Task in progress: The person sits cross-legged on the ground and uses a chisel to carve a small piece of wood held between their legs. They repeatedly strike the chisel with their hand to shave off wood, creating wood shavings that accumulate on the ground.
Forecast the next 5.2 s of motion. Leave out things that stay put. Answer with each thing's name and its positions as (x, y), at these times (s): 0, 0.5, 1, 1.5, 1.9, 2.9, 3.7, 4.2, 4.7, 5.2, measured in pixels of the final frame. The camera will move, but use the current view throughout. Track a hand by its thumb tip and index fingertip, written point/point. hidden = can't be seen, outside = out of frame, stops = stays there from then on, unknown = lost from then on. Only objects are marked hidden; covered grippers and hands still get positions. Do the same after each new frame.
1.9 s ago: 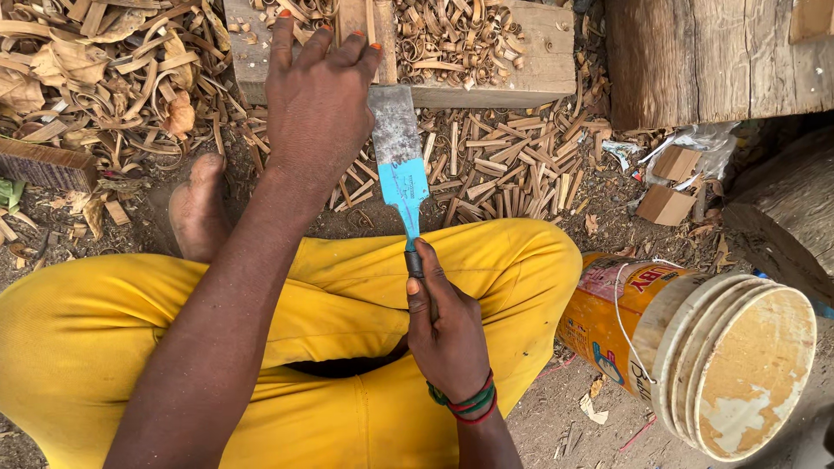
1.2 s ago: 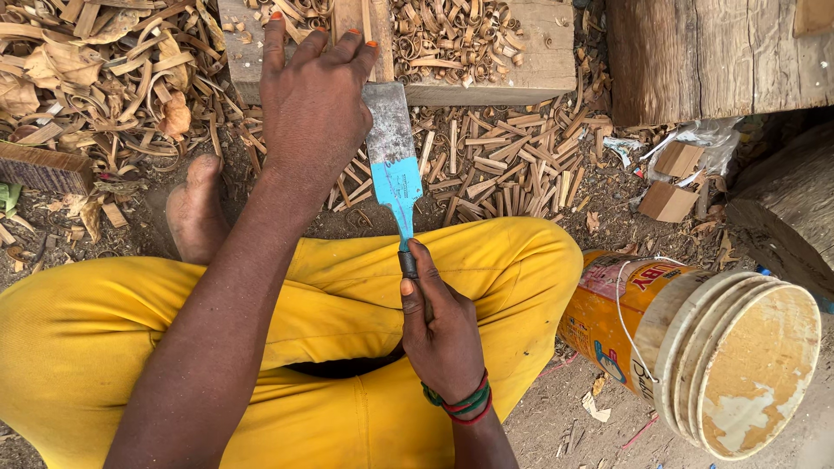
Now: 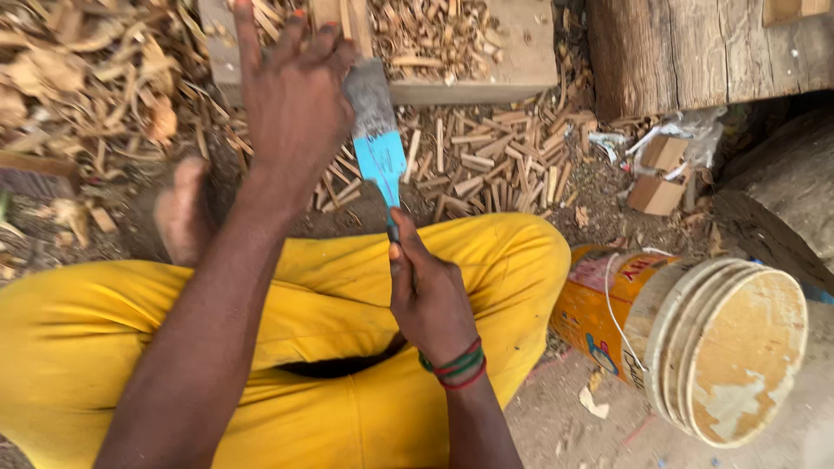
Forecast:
wide chisel with blue-painted blade: (387, 182) (382, 180) (374, 115) (447, 197) (406, 206) (395, 198) (381, 150) (409, 152) (416, 189) (413, 202)
thin pale wood strip: (345, 16) (345, 16) (345, 16) (345, 16) (357, 38) (353, 34) (360, 46) (364, 52) (354, 34) (358, 34)
left hand: (329, 85)/(347, 44) (385, 158)/(381, 131) (366, 100)/(372, 68) (298, 68)/(330, 24) (340, 94)/(365, 64) (344, 96)/(360, 58) (370, 115)/(370, 78) (342, 103)/(360, 58) (340, 107)/(366, 73) (338, 93)/(364, 68)
right hand: (398, 253)/(399, 213) (389, 251)/(396, 215) (367, 185)/(376, 145) (428, 277)/(455, 225) (405, 284)/(416, 238) (396, 279)/(405, 225) (373, 238)/(383, 183) (393, 230)/(416, 179) (406, 259)/(423, 217) (407, 276)/(420, 233)

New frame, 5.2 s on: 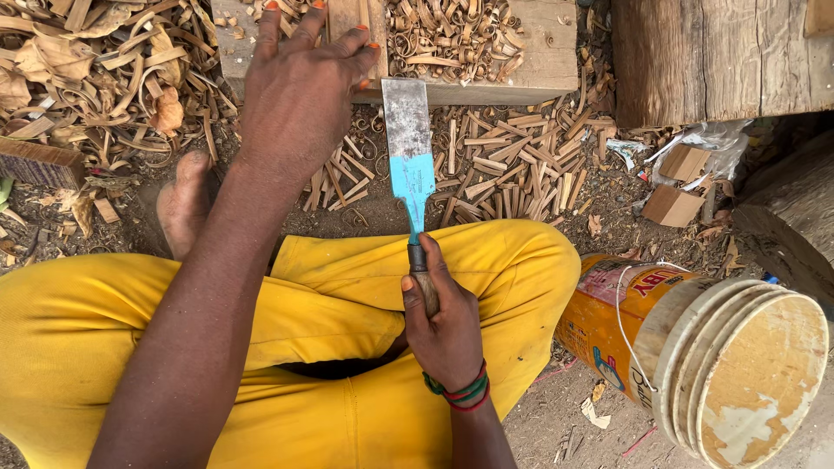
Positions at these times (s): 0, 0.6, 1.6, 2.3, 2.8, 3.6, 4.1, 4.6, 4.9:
wide chisel with blue-painted blade: (416, 203) (399, 205) (397, 202) (393, 199) (378, 158) (422, 208) (391, 194) (376, 145) (375, 113)
left hand: (341, 85)/(369, 60) (331, 88)/(365, 53) (335, 85)/(362, 50) (336, 92)/(366, 61) (383, 122)/(379, 82) (312, 78)/(342, 36) (343, 110)/(365, 80) (365, 90)/(362, 57) (353, 76)/(371, 24)
right hand: (406, 281)/(422, 237) (398, 286)/(410, 238) (398, 280)/(408, 236) (393, 265)/(401, 225) (372, 235)/(381, 194) (414, 288)/(435, 234) (387, 274)/(398, 223) (368, 229)/(380, 177) (364, 202)/(380, 144)

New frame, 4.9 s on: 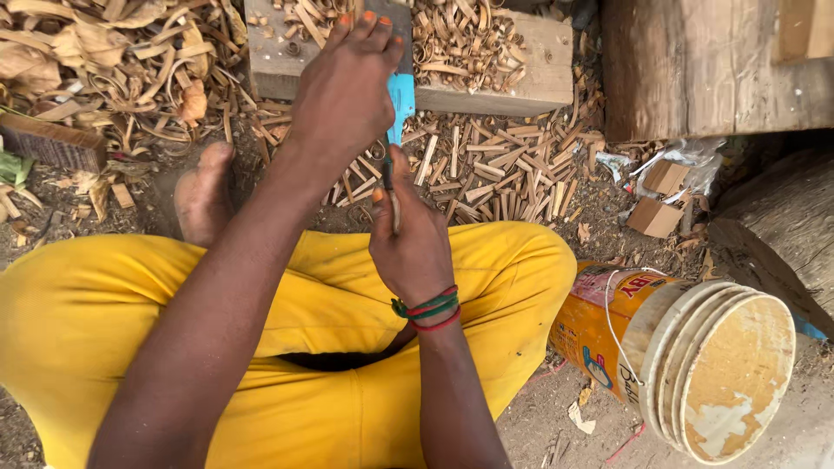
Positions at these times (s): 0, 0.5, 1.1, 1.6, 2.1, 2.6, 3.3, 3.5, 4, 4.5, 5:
wide chisel with blue-painted blade: (395, 117) (450, 189) (431, 190) (425, 207) (408, 199) (400, 173) (456, 186) (442, 207) (429, 206) (421, 202) (395, 162)
left hand: (373, 84)/(392, 38) (380, 98)/(391, 70) (376, 100)/(380, 71) (350, 86)/(379, 66) (339, 92)/(376, 61) (381, 118)/(376, 106) (350, 62)/(372, 38) (384, 95)/(386, 60) (372, 94)/(380, 64) (334, 94)/(380, 51) (361, 102)/(382, 80)
right hand: (383, 199)/(402, 144) (430, 252)/(452, 214) (419, 259)/(440, 219) (421, 279)/(437, 241) (409, 271)/(419, 228) (396, 247)/(405, 200) (430, 252)/(453, 208) (427, 277)/(447, 237) (420, 274)/(437, 234) (418, 279)/(431, 236) (394, 237)/(404, 191)

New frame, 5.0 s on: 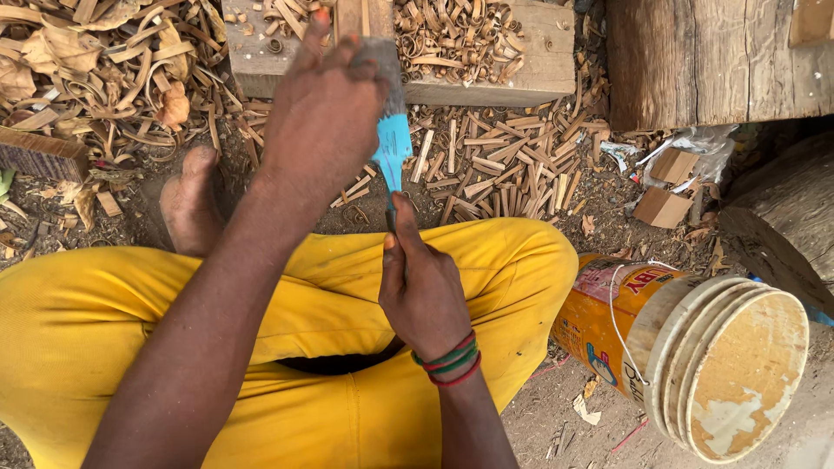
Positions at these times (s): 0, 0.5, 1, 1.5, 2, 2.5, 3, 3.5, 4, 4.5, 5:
wide chisel with blue-painted blade: (390, 165) (376, 122) (438, 194) (420, 198) (410, 211) (396, 187) (383, 135) (470, 190) (485, 212) (501, 230) (522, 258)
thin pale wood strip: (366, 20) (369, 32) (371, 43) (373, 43) (373, 42) (369, 44) (372, 49) (375, 53) (348, 131) (324, 170) (324, 170)
left hand: (355, 104)/(376, 80) (353, 76)/(367, 55) (372, 105)/(380, 77) (370, 97)/(372, 65) (342, 102)/(370, 62) (367, 130)/(379, 114) (364, 83)/(378, 55) (358, 103)/(390, 89) (356, 142)/(356, 87) (332, 196)/(339, 171) (374, 309)/(375, 300)
right hand: (389, 242)/(399, 194) (366, 203)/(373, 149) (426, 259)/(439, 217) (408, 279)/(431, 226) (406, 288)/(421, 243) (392, 272)/(410, 218) (370, 220)/(386, 163) (461, 258)/(473, 215) (470, 268)/(486, 226) (483, 281)/(496, 236) (501, 305)/(516, 257)

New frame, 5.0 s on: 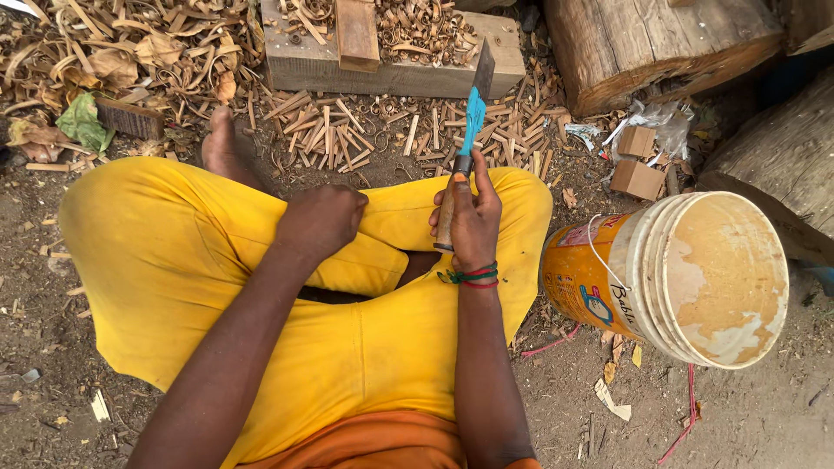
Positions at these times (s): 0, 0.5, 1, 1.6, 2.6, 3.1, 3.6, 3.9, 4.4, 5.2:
wide chisel with blue-painted blade: (470, 134) (500, 124) (541, 73) (546, 72) (567, 83) (562, 78) (552, 81) (497, 96) (454, 101) (380, 106)
short brown wood strip: hidden hidden hidden hidden (499, 90) (478, 79) (390, 32) (352, 17) (338, 11) (336, 9)
left hand: (358, 208)/(361, 208) (392, 199)/(396, 188) (386, 183)/(388, 167) (393, 189)/(395, 176) (480, 104)/(489, 99) (487, 85)/(497, 71) (382, 33)/(387, 0) (351, 6)/outside (330, 29)/(340, 26) (329, 56)/(338, 21)
right hand: (458, 173)/(470, 145) (479, 171)/(498, 147) (518, 124)/(555, 97) (528, 119)/(554, 100) (535, 125)/(563, 110) (537, 121)/(563, 104) (529, 131)/(558, 110) (482, 141)/(505, 121) (451, 152)/(476, 120) (382, 164)/(394, 129)

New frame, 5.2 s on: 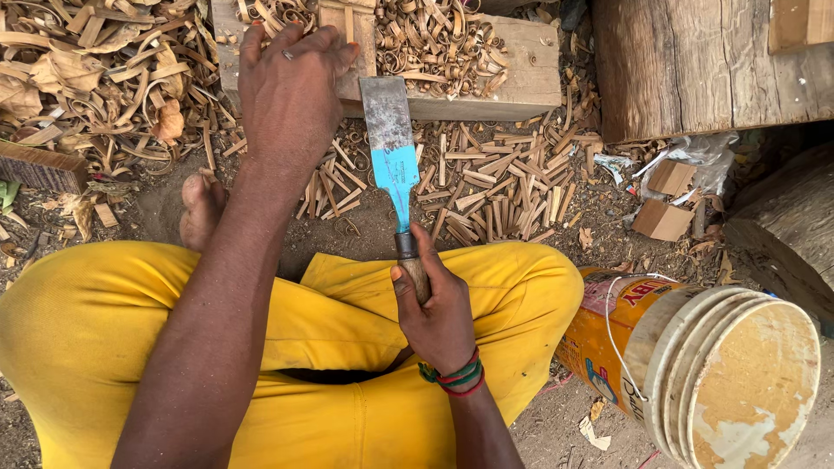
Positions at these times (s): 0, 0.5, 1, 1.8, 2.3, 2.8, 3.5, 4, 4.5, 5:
wide chisel with blue-painted blade: (399, 194) (395, 194) (400, 195) (400, 197) (402, 196) (401, 196) (385, 190) (380, 189) stops
short brown wood strip: (349, 35) (349, 47) (347, 61) (352, 39) (354, 37) (358, 41) (357, 41) (354, 44) (355, 45) (354, 53)
left hand: (335, 94)/(350, 53) (345, 53)/(355, 34) (341, 50)/(332, 34) (354, 76)/(357, 49) (342, 71)/(354, 51) (341, 69)/(355, 56) (336, 86)/(349, 55) (337, 84)/(349, 51) (337, 87)/(350, 53) (374, 142)/(377, 118)
right hand: (396, 271)/(413, 223) (393, 271)/(408, 225) (394, 272)/(411, 225) (397, 272)/(413, 225) (396, 272)/(415, 224) (395, 274)/(414, 225) (379, 269)/(396, 218) (374, 267)/(391, 219) stops

